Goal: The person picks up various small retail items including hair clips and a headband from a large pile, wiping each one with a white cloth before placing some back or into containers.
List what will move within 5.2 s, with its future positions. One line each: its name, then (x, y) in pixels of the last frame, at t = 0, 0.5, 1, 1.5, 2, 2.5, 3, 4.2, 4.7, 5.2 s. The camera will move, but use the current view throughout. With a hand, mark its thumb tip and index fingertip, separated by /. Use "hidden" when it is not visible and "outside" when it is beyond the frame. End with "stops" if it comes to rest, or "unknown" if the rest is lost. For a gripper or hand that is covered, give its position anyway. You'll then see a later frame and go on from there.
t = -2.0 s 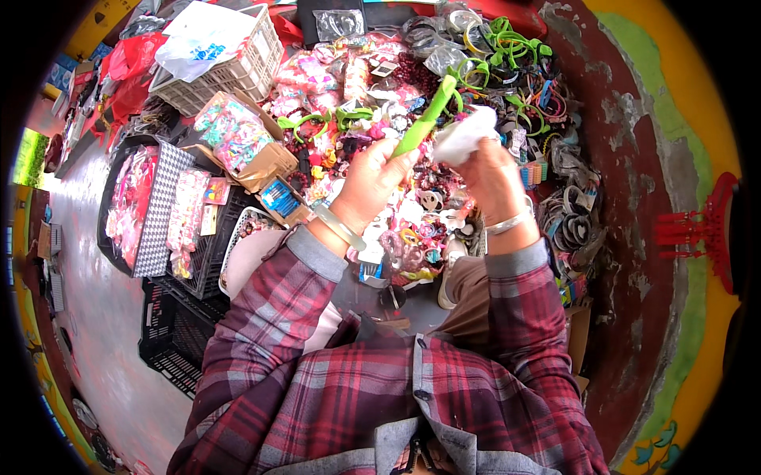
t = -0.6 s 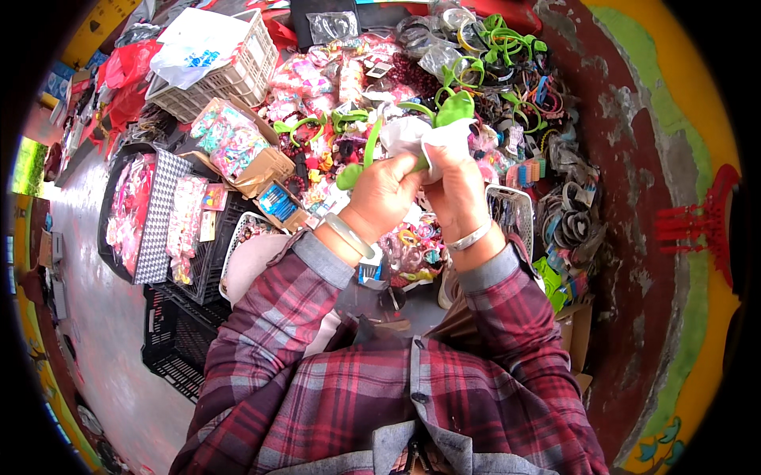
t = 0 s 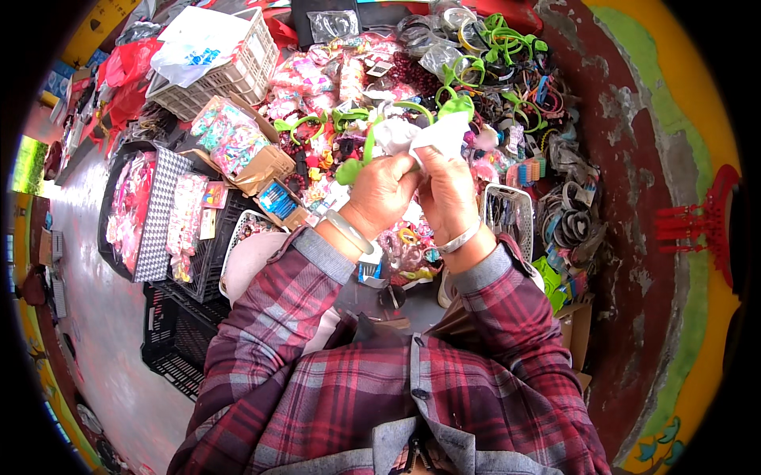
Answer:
green sprout headband: (398, 134) (357, 137) (375, 124) (355, 121) (352, 120) (341, 142) (364, 124) (346, 142) (341, 131) (357, 151)
white cloth: (438, 139) (474, 125) (391, 166) (383, 166) (384, 166) (385, 213) (389, 209) (400, 174) (424, 145) (432, 112)
left hand: (418, 171)/(421, 165) (348, 113)/(365, 119) (377, 133)/(396, 126) (352, 121)/(371, 114) (369, 128)/(388, 129) (328, 115)/(340, 120) (373, 129)/(399, 142) (315, 102)/(343, 105) (320, 120)/(329, 100) (326, 124)/(349, 113)
right hand: (425, 143)/(419, 135) (497, 111)/(477, 110) (398, 146)/(392, 144) (391, 149)/(393, 149) (387, 147)/(378, 152) (374, 188)/(378, 191) (376, 169)/(375, 173) (404, 150)/(393, 160) (448, 125)/(440, 115) (447, 121)/(454, 99)

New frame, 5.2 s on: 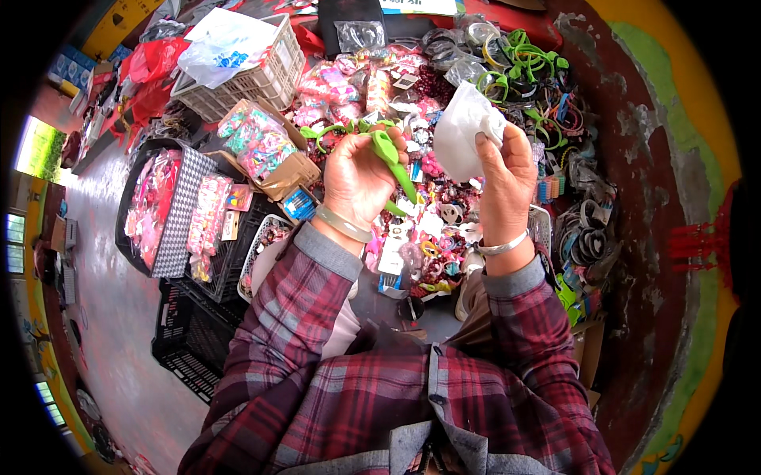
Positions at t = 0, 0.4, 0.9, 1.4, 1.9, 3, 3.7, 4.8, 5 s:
green sprout headband: (392, 164) (388, 155) (383, 145) (412, 137) (410, 134) (454, 158) (440, 129) (452, 144) (460, 175)
white cloth: (466, 131) (400, 151) (465, 133) (417, 155) (411, 164) (468, 116) (435, 148) (444, 157) (469, 142)
left hand: (363, 136)/(386, 126) (382, 137)/(417, 128) (360, 121)/(379, 110) (378, 122)/(407, 128) (371, 123)/(387, 135) (450, 190)/(463, 169) (435, 185)/(448, 169) (438, 197)/(450, 193) (448, 207)/(456, 203)
right hand: (480, 140)/(487, 119) (401, 190)/(384, 176) (492, 131)/(475, 120) (431, 173)/(427, 165) (427, 189)/(424, 171) (476, 139)/(471, 126) (448, 169)/(447, 158) (439, 165)/(453, 174) (466, 141)/(475, 155)

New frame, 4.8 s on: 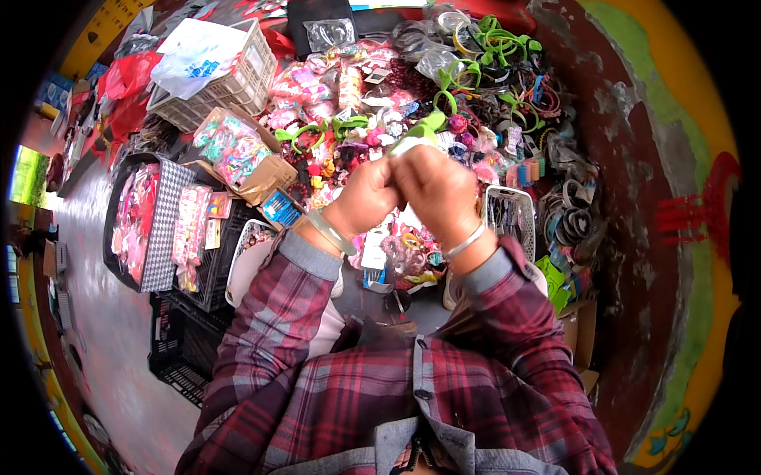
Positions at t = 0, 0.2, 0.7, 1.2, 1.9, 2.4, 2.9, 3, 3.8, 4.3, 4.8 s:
green sprout headband: (419, 133) (430, 164) (429, 139) (425, 130) (387, 123) (407, 144) (407, 160) (393, 163) (407, 171) (401, 169) (401, 172)
white cloth: (410, 146) (436, 129) (465, 133) (435, 150) (388, 142) (447, 121) (435, 135) (408, 142) (430, 132) (422, 134) (422, 134)
left hand: (409, 187)/(421, 182) (419, 196)/(427, 191) (418, 185)/(426, 176) (418, 194)/(426, 185) (388, 135)/(400, 129) (406, 154)/(411, 149) (413, 176)/(411, 152) (411, 175)/(409, 150) (418, 182)/(395, 117) stops
right hand: (405, 155)/(421, 162) (433, 129)/(444, 142) (479, 116)/(466, 117) (455, 133)/(437, 127) (386, 166)/(389, 157) (452, 128)/(452, 113) (435, 136)/(438, 132) (419, 151)/(424, 150) (432, 138)/(439, 147) (421, 146)/(430, 151) (427, 139)/(435, 144)

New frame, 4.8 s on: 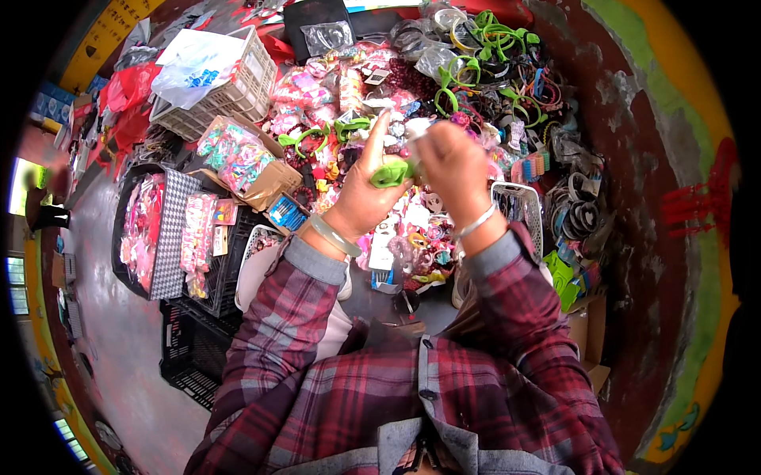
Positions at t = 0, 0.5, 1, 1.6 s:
white cloth: (417, 134) (437, 122) (405, 143) (407, 139)
right hand: (423, 138)/(431, 143) (434, 127)/(444, 139) (410, 151)/(421, 154) (410, 157)/(418, 157)

